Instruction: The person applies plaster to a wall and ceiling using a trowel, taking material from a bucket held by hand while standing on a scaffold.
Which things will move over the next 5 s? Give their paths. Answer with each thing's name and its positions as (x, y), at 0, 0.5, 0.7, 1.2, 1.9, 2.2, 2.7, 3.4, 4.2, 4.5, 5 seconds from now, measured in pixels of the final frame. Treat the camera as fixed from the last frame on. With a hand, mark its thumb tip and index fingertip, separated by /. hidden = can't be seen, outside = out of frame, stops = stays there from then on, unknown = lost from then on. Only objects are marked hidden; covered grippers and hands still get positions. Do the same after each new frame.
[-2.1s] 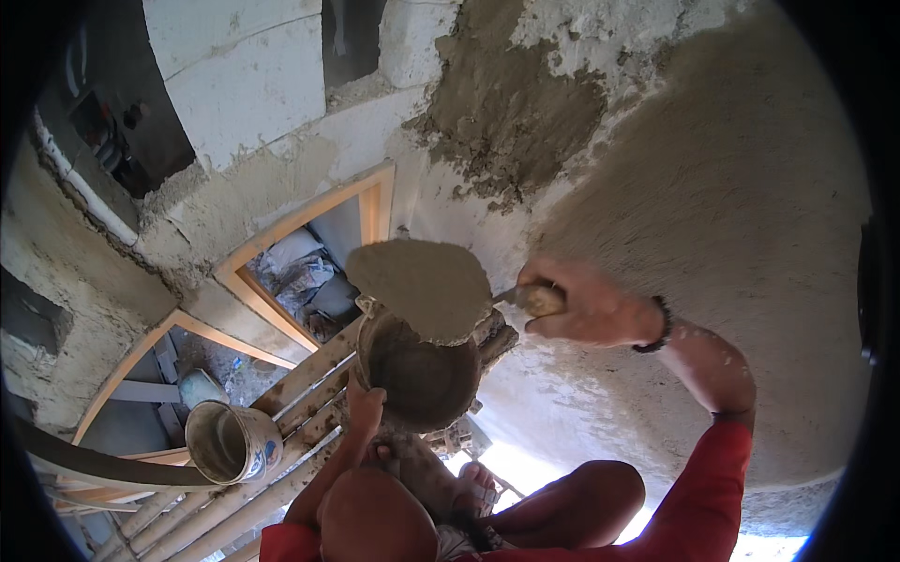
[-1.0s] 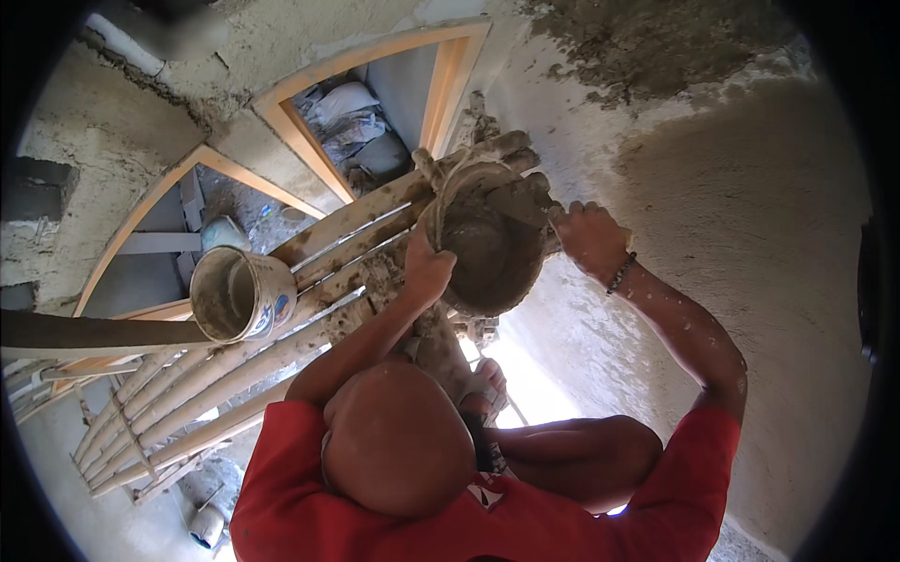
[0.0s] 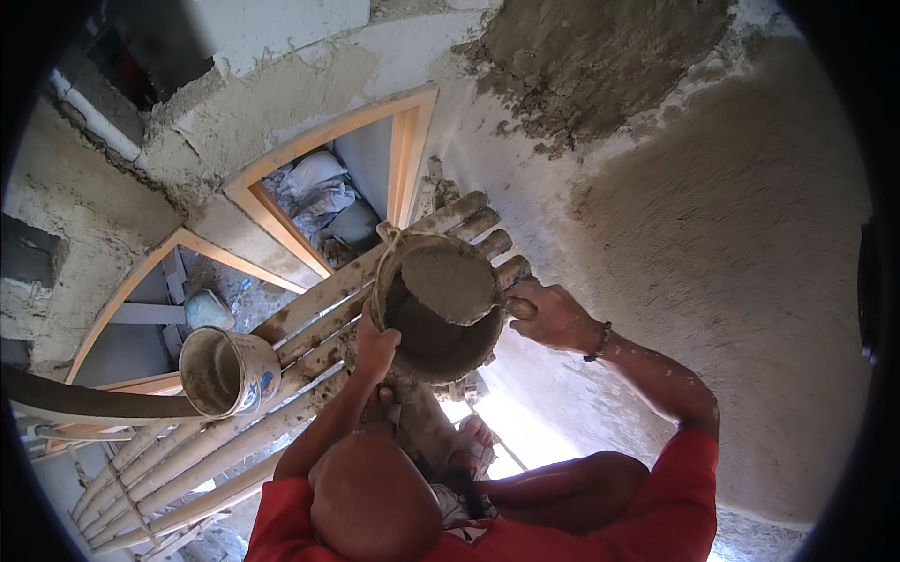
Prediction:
wooden-handled trowel: (485, 295) (595, 149) (706, 85) (530, 209) (568, 178) (588, 179) (564, 107) (562, 127) (675, 126) (554, 120) (622, 68)
right hand: (516, 322)/(510, 295) (620, 167)/(612, 157) (708, 107)/(707, 91) (538, 227)/(543, 214) (581, 198)/(587, 183) (602, 209)/(610, 183) (566, 109)/(565, 103) (577, 143)/(586, 135) (696, 159)/(706, 133) (607, 147)/(602, 106) (631, 83)/(631, 67)

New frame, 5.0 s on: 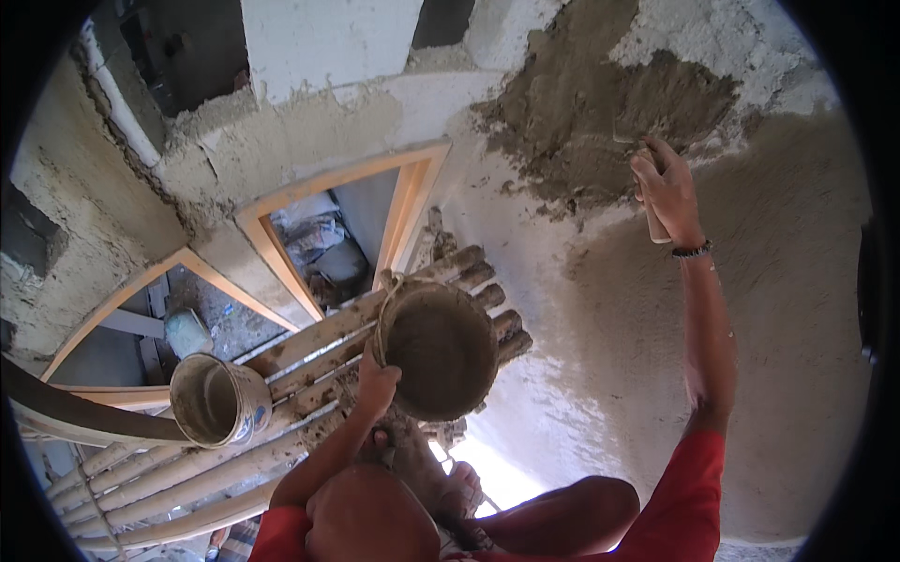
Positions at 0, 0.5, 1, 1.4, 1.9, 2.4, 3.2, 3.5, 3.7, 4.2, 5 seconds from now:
dark mortar-coated bucket: (436, 350) (440, 353) (457, 356) (468, 350) (457, 314) (403, 307) (407, 344) (395, 352) (401, 357) stops
wooden-handled trowel: (630, 145) (474, 321) (503, 336) (478, 380) (503, 324) (609, 124) (459, 382) (419, 362) (419, 359) (415, 355) (443, 336)
left hand: (394, 371)/(388, 336) (406, 371)/(398, 330) (432, 369)/(429, 328) (432, 369)/(434, 321) (406, 334)/(405, 284) (350, 335)/(343, 278) (369, 363)/(361, 324) (352, 374)/(348, 335) (359, 377)/(357, 335) (358, 371)/(361, 328) (356, 362)/(359, 322)
right hand: (637, 161)/(637, 144) (493, 340)/(489, 326) (525, 354)/(519, 340) (489, 400)/(484, 387) (530, 357)/(529, 322) (657, 145)/(628, 136) (467, 399)/(465, 391) (431, 381)/(435, 364) (432, 381)/(428, 357) (437, 378)/(426, 360) (466, 356)/(461, 346)

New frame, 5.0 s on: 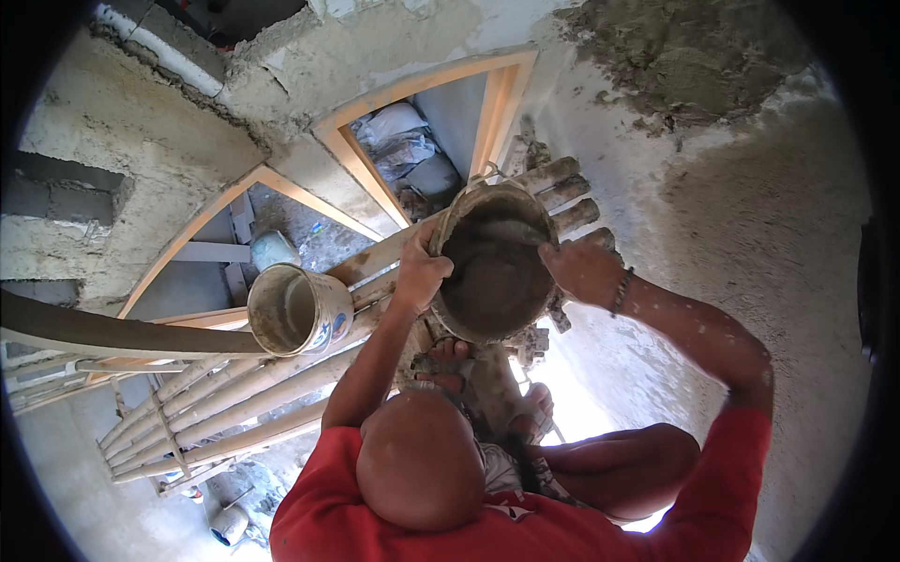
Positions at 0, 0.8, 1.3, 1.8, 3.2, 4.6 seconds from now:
wooden-handled trowel: (539, 244) (541, 252) (506, 288) (505, 289) (528, 239) (571, 230)
left hand: (445, 266)/(451, 224) (438, 260)/(446, 222) (446, 253)/(452, 212) (454, 253)/(459, 213) (445, 256)/(449, 219) (467, 272)/(471, 230)
right hand: (560, 269)/(556, 257) (564, 283)/(563, 276) (530, 305)/(529, 303) (532, 320)/(539, 316) (543, 262)/(542, 258) (582, 251)/(585, 240)

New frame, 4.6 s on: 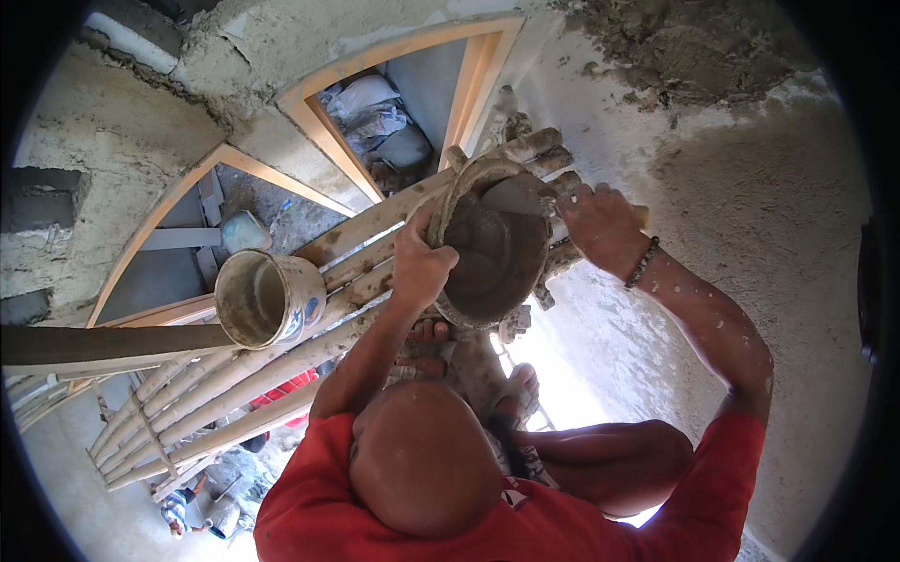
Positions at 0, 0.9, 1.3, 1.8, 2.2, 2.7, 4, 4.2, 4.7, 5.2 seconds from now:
dark mortar-coated bucket: (488, 244) (506, 200) (498, 186) (461, 190) (475, 194) (561, 175) (444, 175) (441, 188) (441, 215) (437, 227)
wooden-handled trowel: (554, 202) (537, 222) (612, 150) hidden (777, 35) (568, 212) hidden hidden outside hidden
left hand: (444, 251)/(447, 204) (446, 218)/(442, 161) (429, 200)/(424, 144) (395, 214)/(384, 158) (420, 208)/(418, 153) (507, 165)/(514, 99) (380, 206)/(372, 147) (383, 212)/(376, 159) (388, 235)/(383, 188) (390, 247)/(384, 200)
right hand: (567, 225)/(569, 213) (554, 253)/(562, 231) (652, 217)/(661, 177) unknown

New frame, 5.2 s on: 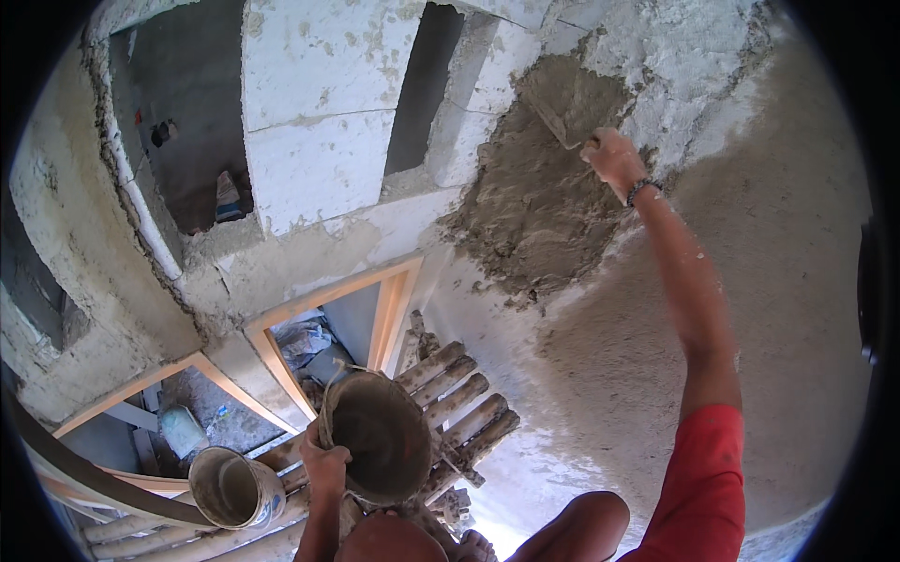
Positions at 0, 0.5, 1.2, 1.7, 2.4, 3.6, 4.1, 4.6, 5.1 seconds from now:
dark mortar-coated bucket: (375, 437) (394, 442) (389, 448) (381, 436) (380, 448) (379, 450) (375, 449) (409, 428) (444, 414)
wooden-handled trowel: (570, 142) (629, 84) (629, 64) (485, 380) (492, 246) (610, 20) (634, 83) (453, 385) (489, 378)
left hand: (343, 453)/(334, 419) (360, 454)/(354, 425) (354, 457)/(345, 423) (349, 450)/(341, 418) (347, 465)/(338, 432) (342, 468)/(332, 438) (342, 468)/(330, 436) (374, 436)/(369, 403) (407, 419)/(407, 375)
right hand: (586, 152)/(593, 147) (651, 95)/(651, 84) (625, 78)/(623, 74) (514, 376)/(508, 362) (492, 240)/(500, 247) (659, 55)/(621, 33) (645, 100)/(643, 99) (485, 408)/(471, 393) (504, 402)/(500, 388)

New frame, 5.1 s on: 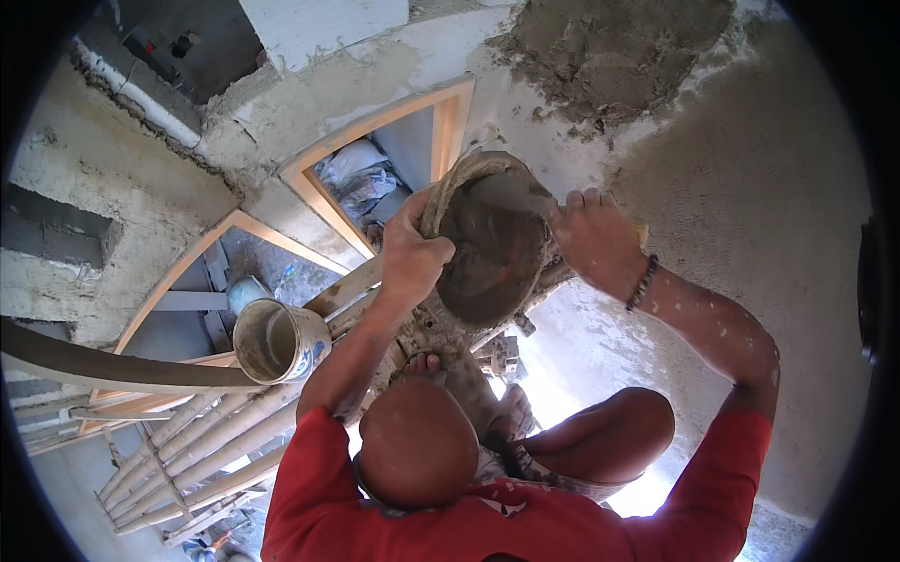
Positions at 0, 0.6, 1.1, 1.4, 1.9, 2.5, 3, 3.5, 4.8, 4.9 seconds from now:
dark mortar-coated bucket: (487, 242) (500, 232) (509, 208) (498, 185) (472, 110) (440, 10) (93, 138) hidden hidden hidden
wooden-handled trowel: (544, 208) (503, 264) (538, 226) (593, 167) hidden (681, 55) (734, 46) hidden hidden hidden
left hand: (443, 245)/(446, 195) (458, 237)/(458, 185) (450, 215)/(448, 164) (430, 197)/(423, 144) (335, 155)/(336, 85) unknown
right hand: (560, 238)/(557, 222) (523, 283)/(526, 268) (565, 249)/(570, 231) (639, 215)/(636, 183) unknown

